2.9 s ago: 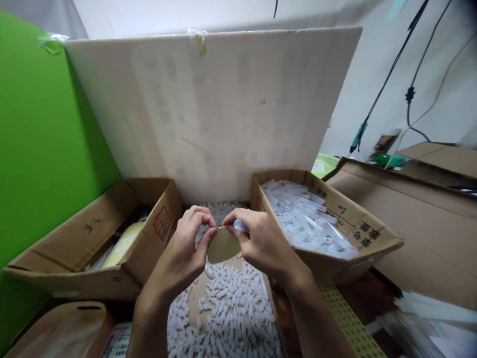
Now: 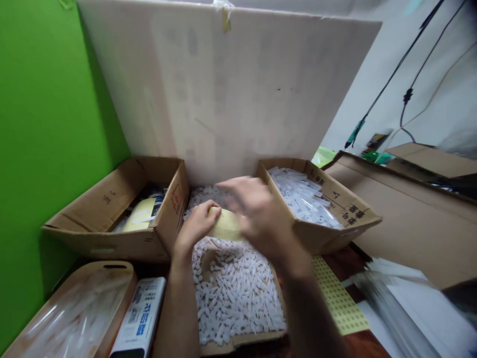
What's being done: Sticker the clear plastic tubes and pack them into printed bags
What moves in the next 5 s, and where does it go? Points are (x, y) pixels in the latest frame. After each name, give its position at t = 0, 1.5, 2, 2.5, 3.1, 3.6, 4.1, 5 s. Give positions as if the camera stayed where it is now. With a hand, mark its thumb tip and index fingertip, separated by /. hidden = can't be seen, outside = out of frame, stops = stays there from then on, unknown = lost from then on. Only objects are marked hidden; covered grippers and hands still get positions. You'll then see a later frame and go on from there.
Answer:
yellow sticker sheet: (226, 226) (238, 261) stops
clear plastic tube: hidden (248, 209) (248, 214) (250, 216) (250, 215) (250, 204) (248, 203) (256, 199)
small white nozzle tip: hidden hidden hidden hidden (236, 218) (239, 201) (235, 198) (241, 200)
left hand: (219, 212)/(225, 218) (232, 244)/(237, 243) (236, 220)/(234, 220) (238, 234)/(240, 230) (236, 217)/(238, 222) (241, 197)/(237, 202) (239, 196)/(231, 198) (217, 229)/(218, 226)
right hand: (231, 205)/(219, 193) (242, 206)/(240, 208) (243, 216)/(237, 216) (247, 216)/(242, 218) (246, 214)/(244, 216) (244, 203)/(242, 208) (235, 202)/(233, 200) (243, 200)/(240, 202)

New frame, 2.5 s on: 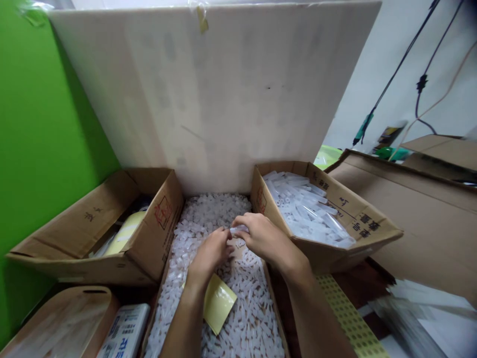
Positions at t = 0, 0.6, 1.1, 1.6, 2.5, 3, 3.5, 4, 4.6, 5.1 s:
clear plastic tube: (241, 231) (241, 229) (238, 218) (233, 217) (242, 213) (248, 214) (256, 228) (251, 220) (253, 220) (256, 214)
small white nozzle tip: hidden (229, 231) (226, 214) (218, 213) (225, 215) (230, 207) hidden hidden hidden (241, 199)
left hand: (231, 249)/(234, 244) (229, 230)/(232, 235) (227, 211)/(226, 215) (222, 210)/(217, 211) (209, 243)/(211, 239) (218, 210)/(217, 203) (216, 206)/(217, 200) (218, 207)/(220, 201) stops
right hand: (237, 231)/(232, 233) (237, 228)/(234, 230) (231, 217)/(230, 223) (217, 217)/(216, 214) (228, 215)/(223, 217) (236, 207)/(231, 210) (239, 214)/(227, 203) (241, 204)/(236, 206) (244, 205)/(239, 208) (248, 210)/(243, 200)

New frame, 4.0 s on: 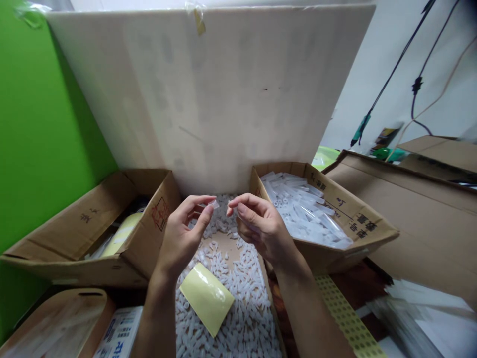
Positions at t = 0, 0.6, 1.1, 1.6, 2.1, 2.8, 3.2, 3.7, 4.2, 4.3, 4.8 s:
yellow sticker sheet: (206, 298) (206, 298) (206, 298) (206, 298) (206, 298) (206, 298) (206, 298) (206, 298) (221, 308) (222, 308) (215, 198)
clear plastic tube: (247, 221) (249, 221) (252, 214) (241, 212) (240, 212) (243, 203) (240, 203) (242, 204) (250, 203) (250, 203) (256, 205)
small white nozzle tip: hidden hidden (237, 199) (220, 212) hidden hidden hidden hidden hidden hidden hidden
small clear plastic cap: (215, 205) (216, 205) (216, 203) (217, 212) (218, 214) (224, 213) (226, 214) (226, 211) (239, 214) (241, 215) hidden
left hand: (215, 208)/(217, 202) (216, 208)/(218, 202) (215, 206)/(219, 200) (218, 210)/(226, 206) (214, 204)/(216, 231) (230, 217)/(224, 219) (223, 204)/(231, 237) (230, 215)/(230, 216) (210, 284)/(207, 273) (213, 278)/(213, 269) (196, 214)/(196, 219)
right hand: (237, 205)/(232, 207) (240, 206)/(236, 209) (244, 210)/(240, 200) (225, 215)/(231, 207) (227, 206)/(237, 209) (231, 205)/(235, 199) (236, 199)/(233, 195) (235, 196)/(241, 203) (244, 191)/(248, 200) (243, 192)/(248, 201) (236, 196)/(238, 197)

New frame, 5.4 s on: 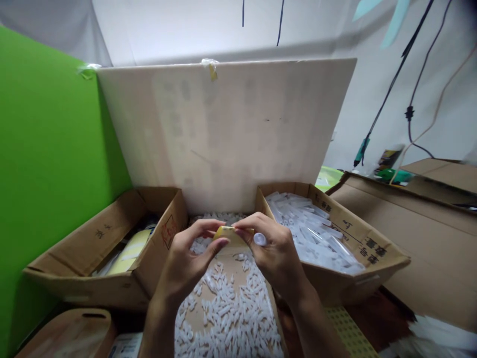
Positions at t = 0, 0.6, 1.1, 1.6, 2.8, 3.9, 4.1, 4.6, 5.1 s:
yellow sticker sheet: (230, 239) (232, 248) (242, 244) (240, 249) (240, 250) (228, 249) (226, 252) (238, 267) (233, 291)
clear plastic tube: (259, 240) (251, 240) (244, 243) (241, 246) (241, 244) hidden hidden hidden hidden
left hand: (225, 237)/(225, 229) (225, 233)/(229, 232) (227, 238)/(230, 243) (222, 241)/(226, 248) (235, 240)/(234, 244) (221, 241)/(222, 246) (224, 243)/(225, 246) (231, 247)/(234, 250) (231, 257)/(228, 270)
right hand: (237, 229)/(231, 232) (240, 234)/(232, 237) (247, 241)/(233, 241) (242, 244)/(229, 245) (238, 243)/(232, 248) (249, 232)/(242, 251) (239, 233)/(235, 254) outside/(4, 334) (306, 262)/(306, 259)

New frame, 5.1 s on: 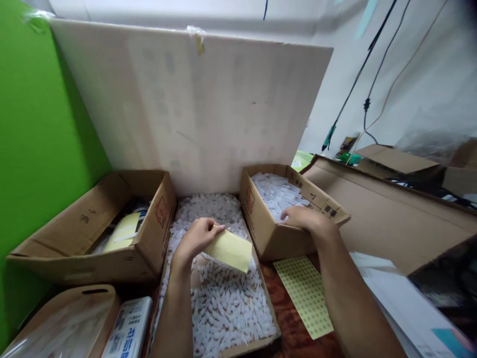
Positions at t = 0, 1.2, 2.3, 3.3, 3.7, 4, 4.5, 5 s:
yellow sticker sheet: (229, 250) (229, 278) stops
clear plastic tube: hidden (230, 202) (233, 199) (235, 202) (241, 199) (244, 197) (241, 202) (242, 201)
small white nozzle tip: hidden (216, 215) (216, 198) (217, 200) (224, 198) (227, 196) hidden hidden
left hand: (225, 226)/(222, 237) (220, 216)/(217, 213) (211, 197)/(207, 198) (217, 205)/(214, 204) (212, 249)/(210, 245) (214, 217)/(216, 217) (222, 198)/(228, 195) (223, 198)/(226, 214)
right hand: (283, 225)/(283, 223) (230, 206)/(219, 194) (227, 194)/(234, 197) (224, 198)/(229, 200) (228, 198)/(232, 198) (233, 199)/(235, 197) (230, 199)/(234, 202) (236, 191)/(241, 203)

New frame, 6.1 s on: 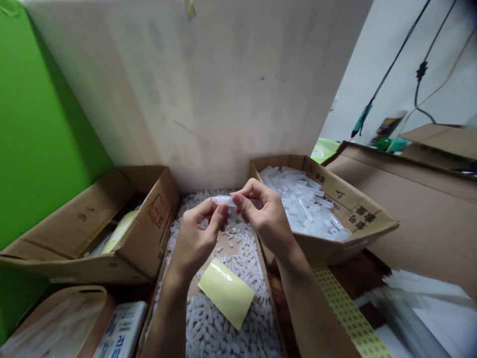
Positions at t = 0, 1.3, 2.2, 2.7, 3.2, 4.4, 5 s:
yellow sticker sheet: (226, 292) (226, 266) (222, 223) (221, 223) hidden (219, 229) (225, 233)
clear plastic tube: (236, 201) (252, 198) (238, 211) (233, 219) (229, 226) (236, 221) (233, 223)
small clear plastic cap: (219, 200) (242, 212) hidden hidden hidden hidden hidden
left hand: (230, 204)/(225, 228) (220, 249)/(217, 248) (213, 214)/(213, 209) (214, 217)/(217, 218) (213, 221)/(215, 225) (226, 224)/(226, 228) (229, 223)/(225, 226)
right hand: (229, 195)/(239, 205) (242, 182)/(243, 200) (219, 210)/(218, 214) (227, 217)/(222, 224) (235, 220)/(226, 230) (230, 221)/(223, 229) (232, 222)/(229, 232)

